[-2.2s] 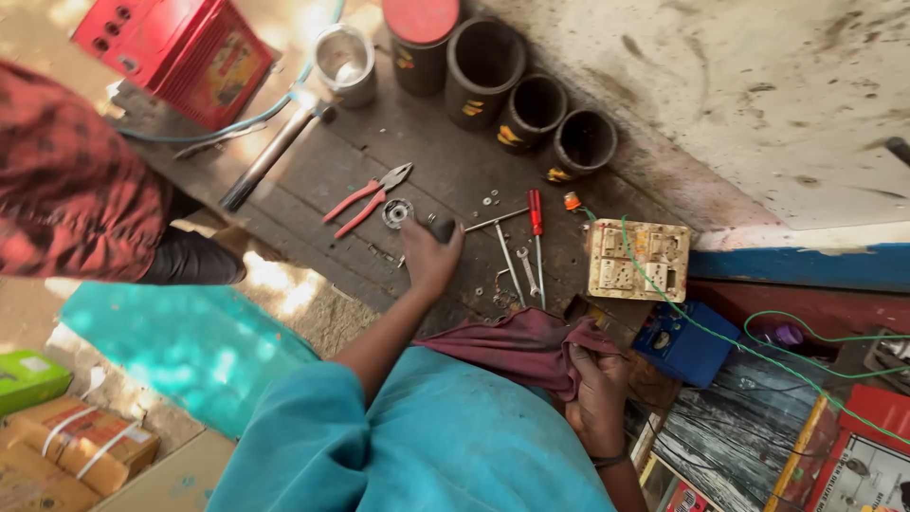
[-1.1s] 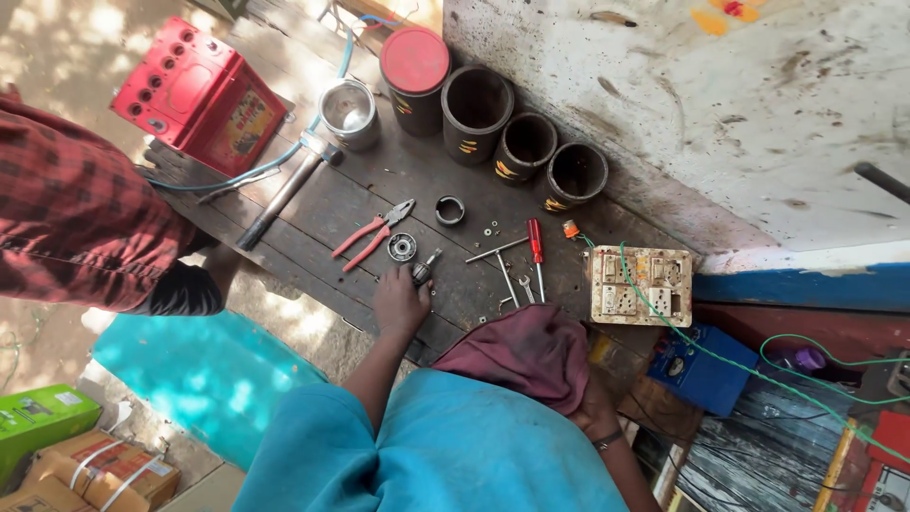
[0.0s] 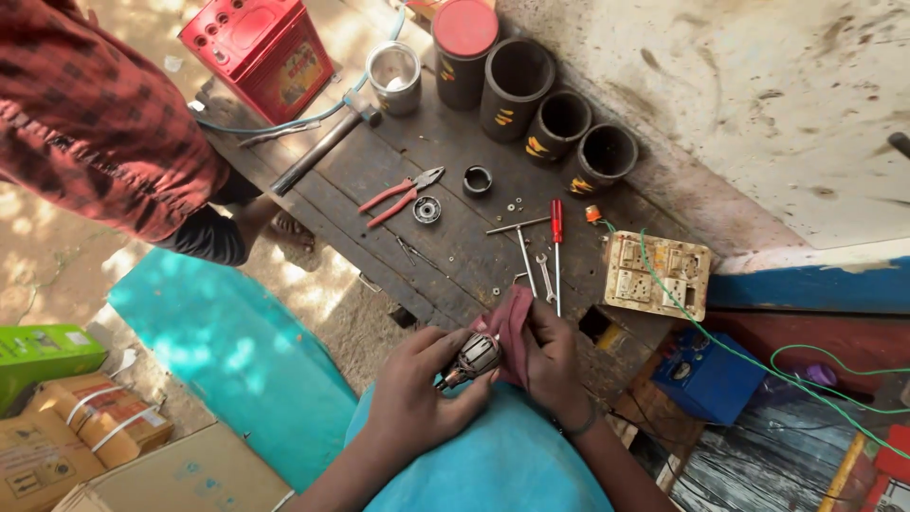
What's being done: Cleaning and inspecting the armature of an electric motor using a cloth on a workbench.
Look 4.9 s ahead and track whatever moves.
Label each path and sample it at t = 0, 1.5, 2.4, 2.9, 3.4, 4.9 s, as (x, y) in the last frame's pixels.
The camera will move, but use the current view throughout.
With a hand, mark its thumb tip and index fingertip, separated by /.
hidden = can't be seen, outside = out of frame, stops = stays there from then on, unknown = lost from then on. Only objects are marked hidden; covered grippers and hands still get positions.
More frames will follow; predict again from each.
metal motor armature: (478, 356) (478, 365) (514, 377) (508, 366) (483, 360) (477, 358)
maroon cloth: (510, 327) (565, 342) (534, 334) (529, 321) (502, 308) (483, 307)
left hand: (491, 383)/(477, 337) (485, 401)/(489, 349) (511, 410)/(500, 355) (503, 401)/(497, 341) (502, 388)/(469, 337) (497, 383)/(461, 346)
right hand: (518, 311)/(499, 321) (562, 339)/(556, 315) (578, 350)/(547, 316) (577, 322)/(536, 309) (539, 313)/(507, 298) (520, 302)/(487, 290)

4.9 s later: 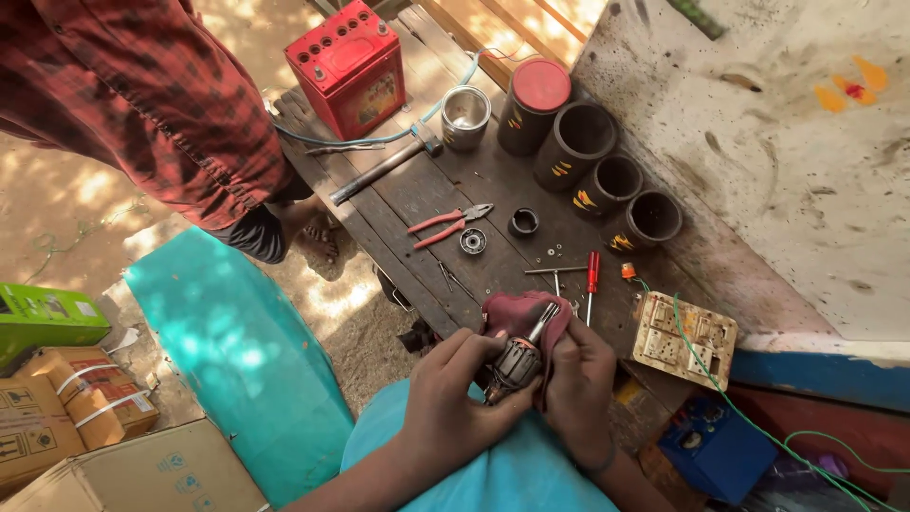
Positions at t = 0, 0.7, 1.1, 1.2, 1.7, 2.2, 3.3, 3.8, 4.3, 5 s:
metal motor armature: (516, 363) (518, 361) (515, 367) (517, 368) (513, 363) (523, 374) (494, 346) (471, 341) (478, 337) (472, 342)
maroon cloth: (523, 319) (523, 317) (526, 324) (526, 324) (523, 321) (534, 327) (504, 337) (480, 341) (497, 367) (534, 356)
left hand: (531, 390)/(503, 348) (529, 392)/(504, 350) (537, 396)/(505, 357) (535, 399)/(506, 361) (531, 390)/(509, 358) (539, 404)/(512, 370) (514, 388)/(514, 343) (487, 370)/(496, 338) (480, 345)/(482, 340) (468, 355)/(468, 338)
right hand: (561, 319)/(529, 304) (571, 315)/(540, 331) (564, 329)/(529, 320) (569, 322)/(527, 322) (557, 328)/(528, 309) (578, 332)/(540, 324) (516, 386)/(502, 350) (489, 381)/(492, 334) (506, 344)/(513, 328) (559, 321)/(548, 318)

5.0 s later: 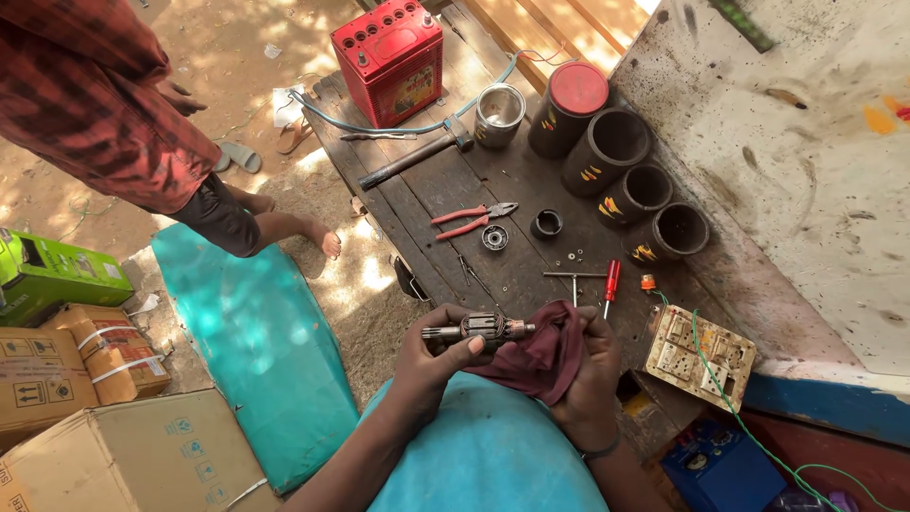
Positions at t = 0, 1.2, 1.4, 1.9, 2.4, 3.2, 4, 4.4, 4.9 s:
metal motor armature: (483, 330) (519, 405) (525, 427) (528, 420) (537, 418) (531, 417) (528, 424) (528, 414) (533, 406)
maroon cloth: (543, 353) (526, 365) (523, 360) (517, 347) (523, 336) stops
left hand: (478, 341)/(480, 326) (504, 447)/(516, 374) (506, 464)/(524, 396) (513, 447)/(530, 381) (516, 439)/(534, 392) (492, 431)/(530, 401) (510, 459)/(528, 387) (518, 439)/(521, 401) (528, 440)/(520, 376)
right hand: (572, 321)/(561, 317) (555, 425)/(583, 408) (595, 464)/(600, 423) (562, 451)/(592, 432) (584, 442)/(599, 431) (562, 445)/(593, 428) (580, 442)/(590, 422) (589, 433)/(591, 403) (603, 415)/(594, 388)

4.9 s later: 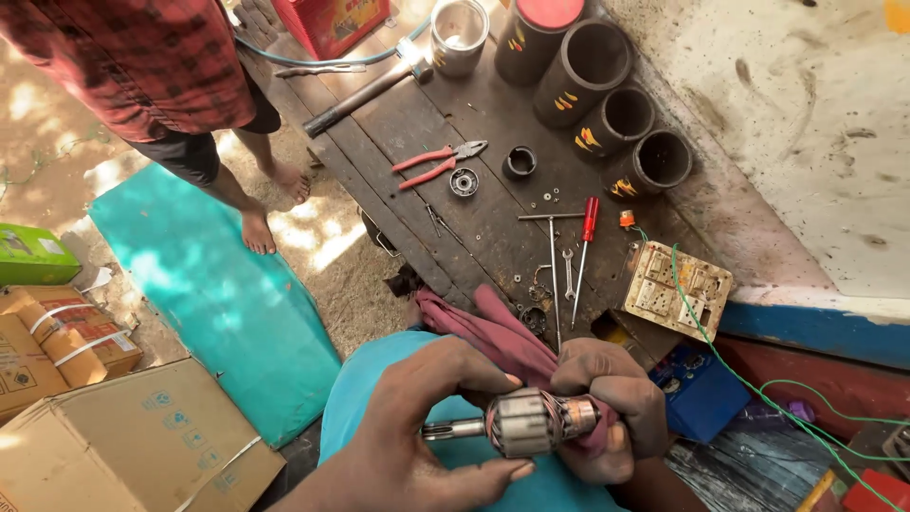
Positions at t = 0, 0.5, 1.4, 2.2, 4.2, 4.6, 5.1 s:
metal motor armature: (523, 424) (521, 408) (505, 379) (361, 300) (352, 226) (365, 232) (486, 278)
maroon cloth: (505, 338) (488, 323) (494, 321) hidden (582, 371) stops
left hand: (521, 471)/(506, 394) (496, 434)/(524, 405) (501, 424)/(497, 352) (359, 273)/(365, 276) (362, 225)/(346, 220) (378, 232)/(366, 232) (508, 287)/(505, 295)
right hand: (603, 429)/(590, 391) (604, 368)/(566, 359) (562, 371)/(561, 350) unknown

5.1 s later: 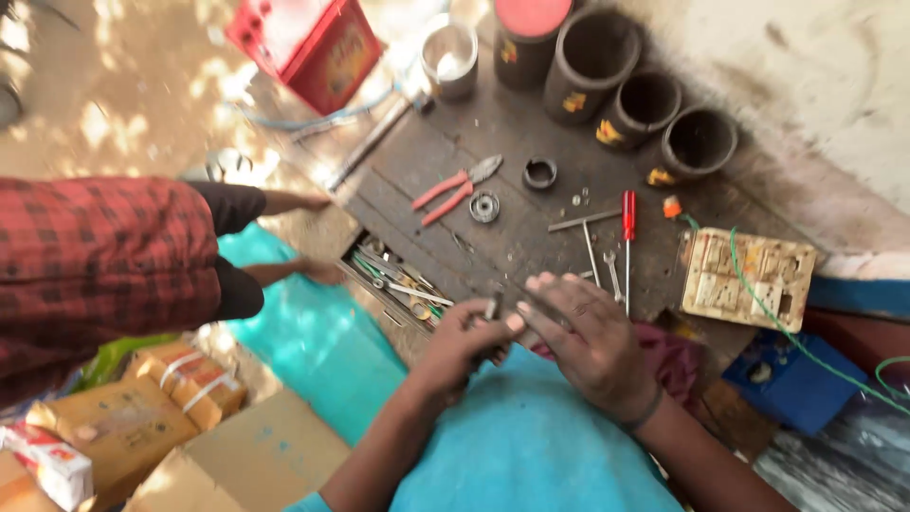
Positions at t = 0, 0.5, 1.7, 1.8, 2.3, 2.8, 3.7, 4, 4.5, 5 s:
metal motor armature: (491, 313) (520, 363) (537, 473) (553, 482) (562, 452) (552, 445) (554, 436) (556, 445) (568, 474) (574, 501)
small dark abrasive strip: (535, 303) (585, 332) hidden hidden (601, 410) hidden hidden (614, 413) (619, 412) (624, 411)
left hand: (513, 322)/(515, 324) (528, 389)/(515, 334) outside/(485, 445) outside/(498, 470) (601, 505)/(499, 420) (595, 462)/(516, 416) (600, 441)/(523, 411) (603, 458)/(524, 421) (624, 492)/(542, 451) outside/(594, 457)
right hand: (553, 319)/(533, 296) (615, 354)/(617, 332) (610, 468)/(624, 435) (606, 460)/(624, 419) (612, 425)/(597, 409) (620, 414)/(609, 399) (615, 429)/(619, 416) (630, 406)/(622, 408) (641, 442)/(629, 433) (636, 411)/(619, 407)

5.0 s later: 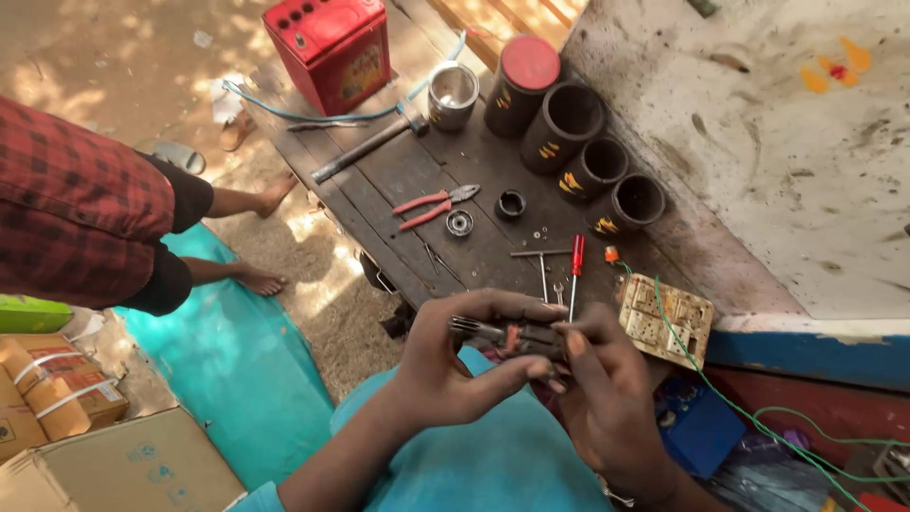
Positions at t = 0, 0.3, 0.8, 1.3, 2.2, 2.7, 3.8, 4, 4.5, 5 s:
metal motor armature: (532, 341) (534, 336) (546, 337) (543, 328) (537, 313) (528, 312) (554, 303) (553, 295) (558, 301) (552, 295)
small dark abrasive strip: (563, 338) (562, 338) (573, 337) (559, 330) (559, 320) (558, 314) hidden hidden (595, 321) hidden
left hand: (543, 366)/(550, 307) (548, 362)/(546, 308) (564, 354)/(561, 305) (550, 342)/(554, 289) (544, 325)/(539, 285) (541, 329)/(536, 287) (559, 321)/(548, 275) (561, 316)/(553, 264) (565, 316)/(557, 265) (555, 320)/(556, 274)
right hand: (573, 336)/(560, 337) (587, 350)/(582, 344) (592, 337)/(587, 331) (568, 325)/(556, 327) (567, 328)/(560, 329) (568, 319)/(558, 321) (605, 323)/(606, 323) (580, 320)/(590, 299) (596, 325)/(596, 312) (581, 323)/(592, 305)

